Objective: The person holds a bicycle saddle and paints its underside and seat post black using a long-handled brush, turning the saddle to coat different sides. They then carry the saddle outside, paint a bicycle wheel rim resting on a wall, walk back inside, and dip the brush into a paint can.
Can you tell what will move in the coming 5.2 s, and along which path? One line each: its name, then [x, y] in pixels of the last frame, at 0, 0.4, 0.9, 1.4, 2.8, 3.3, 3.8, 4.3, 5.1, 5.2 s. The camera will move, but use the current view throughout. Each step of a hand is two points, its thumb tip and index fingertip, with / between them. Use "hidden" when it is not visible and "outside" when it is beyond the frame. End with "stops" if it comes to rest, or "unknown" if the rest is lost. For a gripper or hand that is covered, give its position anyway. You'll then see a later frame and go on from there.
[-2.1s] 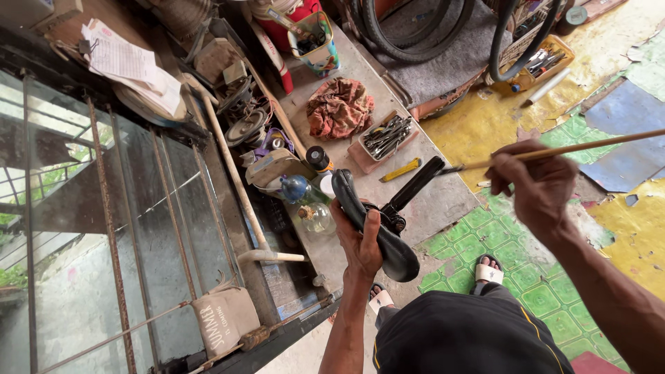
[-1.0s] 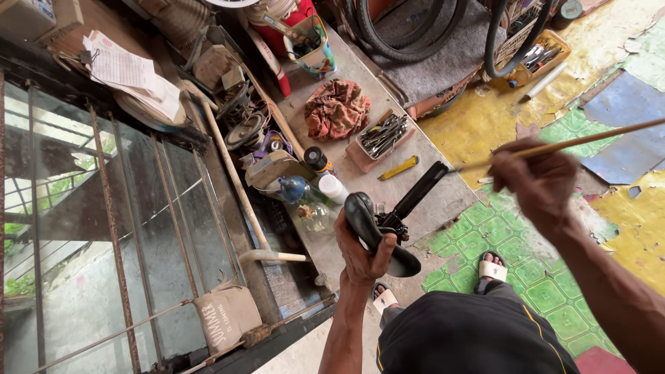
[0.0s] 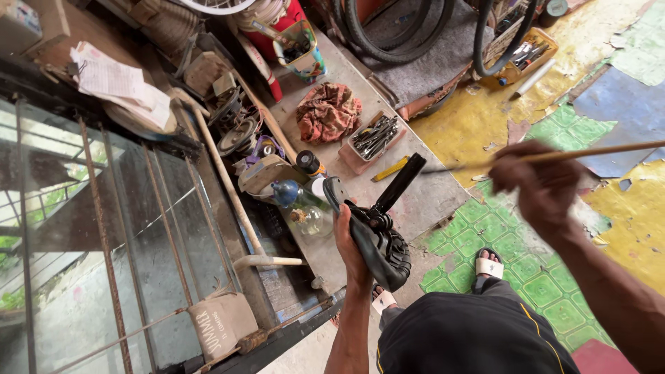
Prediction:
black bicycle saddle with seat post: [374, 231] [373, 236] [376, 236] [375, 236] [397, 227] [399, 226] [405, 226] stops
long wooden-handled paintbrush: [551, 156] [554, 156] [545, 153] [538, 156] [523, 264] [527, 253] [533, 261] [535, 252] [527, 248] [537, 243]
left hand: [341, 206]/[354, 200] [351, 204]/[388, 209] [366, 206]/[407, 213] [359, 200]/[401, 202] [365, 206]/[401, 207] [365, 204]/[397, 202] [365, 203]/[395, 204] [368, 201]/[401, 206] [372, 204]/[403, 207] [375, 206]/[407, 211]
right hand: [508, 161]/[497, 161] [516, 157]/[505, 154] [486, 155]/[480, 151] [481, 164]/[473, 164] [431, 241]/[425, 231] [439, 226]/[437, 221] [445, 237]/[439, 232] [448, 239]/[441, 233] [450, 238]/[445, 235] [451, 234]/[445, 232]

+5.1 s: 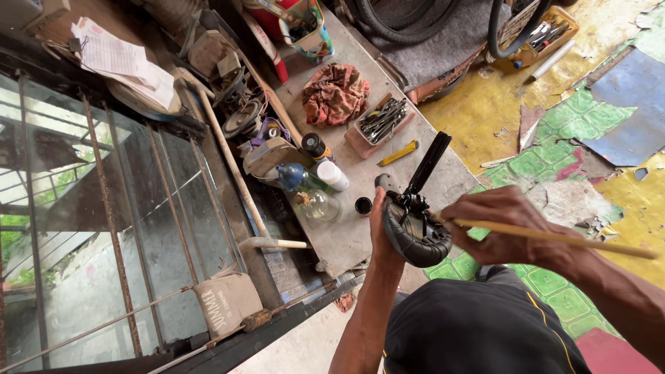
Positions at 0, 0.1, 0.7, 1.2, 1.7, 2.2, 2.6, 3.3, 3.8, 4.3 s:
black bicycle saddle with seat post: [414, 216] [413, 215] [411, 218] [411, 216] [408, 215] [407, 213] [403, 216] [393, 177] [362, 138] [350, 139]
long wooden-handled paintbrush: [535, 234] [546, 229] [547, 233] [543, 261] [548, 233] [552, 259] [554, 244] [541, 187] [485, 103] [480, 110]
left hand: [377, 188]/[409, 192] [380, 190]/[413, 195] [380, 188]/[416, 198] [374, 185]/[409, 182] [375, 186]/[403, 191] [377, 192]/[393, 181] [392, 208]/[392, 184] [392, 164]/[367, 135] [360, 127]/[328, 105] [353, 136]/[309, 113]
right hand: [456, 223]/[451, 219] [458, 219]/[451, 216] [459, 212]/[454, 208] [459, 232]/[456, 229] [487, 218]/[484, 216] [483, 240]/[481, 237] [491, 230]/[489, 222] [449, 179]/[450, 177] [406, 110]/[408, 105] [395, 113]/[396, 110]

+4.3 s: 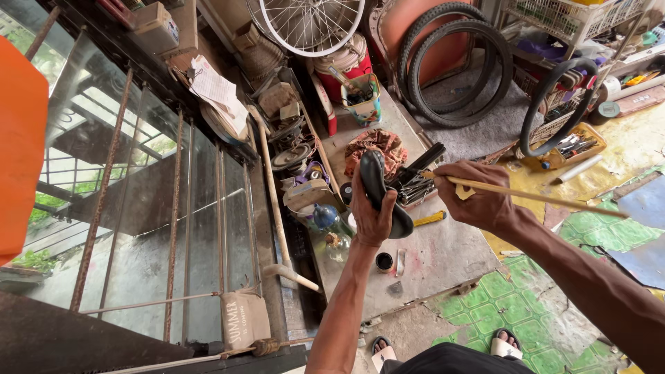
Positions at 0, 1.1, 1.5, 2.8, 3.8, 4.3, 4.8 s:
black bicycle saddle with seat post: [389, 193] [375, 191] [373, 191] [387, 195] [387, 203] [389, 206] [385, 209]
long wooden-handled paintbrush: [514, 193] [526, 134] [530, 155] [516, 189] [524, 187] [554, 187] [569, 171]
left hand: [393, 192]/[357, 163] [382, 189]/[346, 162] [371, 185]/[343, 162] [352, 168]/[385, 168] [368, 180]/[392, 182] [366, 177]/[396, 183] [354, 180]/[378, 181]
right hand: [436, 180]/[437, 177] [456, 139]/[454, 139] [450, 154]/[450, 153] [449, 171]/[447, 170] [456, 166]/[450, 165] [467, 162]/[462, 160] [481, 160]/[477, 157]

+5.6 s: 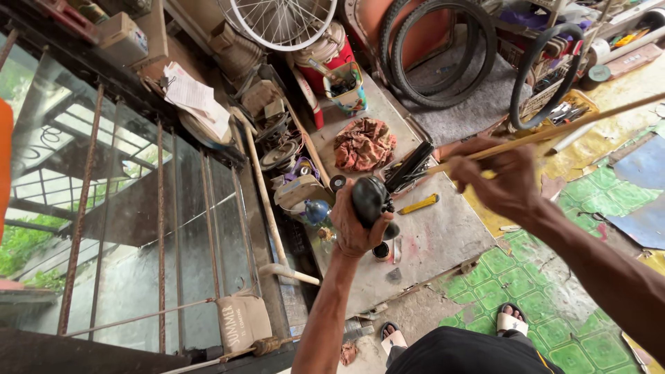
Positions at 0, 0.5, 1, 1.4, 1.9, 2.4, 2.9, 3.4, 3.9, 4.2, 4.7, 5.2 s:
black bicycle saddle with seat post: [374, 199] [390, 211] [381, 213] [361, 214] [386, 194] [398, 189] [399, 188] [404, 197] [405, 233] [402, 292] outside outside
long wooden-handled paintbrush: [530, 139] [517, 120] [539, 132] [580, 170] [571, 184] [597, 179] [595, 163] [574, 157] [524, 150] [496, 186] [422, 346] outside
left hand: [392, 215]/[350, 180] [402, 233]/[371, 197] [397, 233]/[361, 198] [353, 202]/[330, 191] [364, 165]/[391, 170] [383, 163]/[408, 161] [385, 167]/[404, 147] [386, 166]/[424, 167] [381, 209]/[417, 210] [366, 270]/[402, 271] outside outside
right hand: [466, 154]/[460, 150] [488, 128]/[483, 128] [473, 150]/[467, 149] [479, 166]/[477, 157] [488, 166]/[485, 157] [515, 162]/[510, 152] [512, 156]/[506, 146] [489, 162]/[485, 153] [481, 169]/[474, 164] [468, 197]/[455, 189] [409, 351]/[397, 346] outside

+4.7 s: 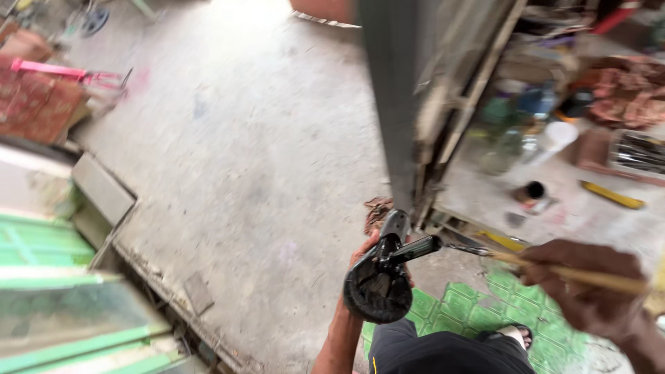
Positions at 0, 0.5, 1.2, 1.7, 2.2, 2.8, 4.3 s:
black bicycle saddle with seat post: [381, 272] [298, 272] [228, 253] [189, 215] [110, 162] [71, 83] outside
long wooden-handled paintbrush: [561, 271] [389, 229] [258, 155] [197, 122] [189, 83] [123, 16] outside
left hand: [376, 229]/[412, 240] [277, 239]/[311, 233] [201, 243]/[225, 221] [162, 212]/[180, 190] [93, 159]/[89, 162] [61, 78]/[52, 82] outside
right hand: [541, 263]/[532, 250] [368, 230]/[359, 215] [228, 175]/[222, 169] [168, 141]/[162, 137] [176, 90]/[178, 88] [113, 25]/[112, 24] outside

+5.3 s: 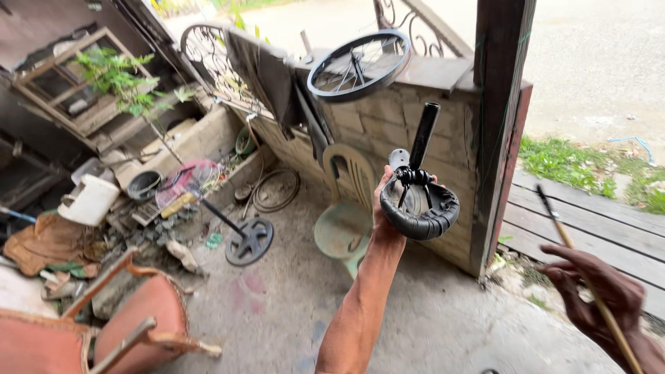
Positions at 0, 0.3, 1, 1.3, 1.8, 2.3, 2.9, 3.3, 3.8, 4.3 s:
black bicycle saddle with seat post: [416, 192] [428, 131] [430, 84] [424, 70] [426, 64] [428, 58] stops
long wooden-handled paintbrush: [587, 283] [521, 191] [453, 131] [451, 132] [455, 125] [458, 118] [459, 116] [466, 120] [492, 110] [423, 84]
left hand: [386, 166]/[420, 172] [405, 114]/[426, 113] [438, 100]/[453, 99] [414, 101]/[443, 104] [423, 93]/[445, 103] [431, 98]/[441, 105] [430, 105]/[442, 108] [431, 108]/[441, 111] [377, 142]/[386, 146] [367, 130]/[378, 136]
right hand: [551, 264]/[552, 243] [483, 186]/[497, 158] [436, 131]/[439, 110] [438, 129]/[440, 108] [454, 119]/[444, 103] [456, 111]/[447, 97] [459, 116]/[446, 96] [464, 115]/[456, 97] [488, 127]/[495, 115] [415, 83]/[418, 83]

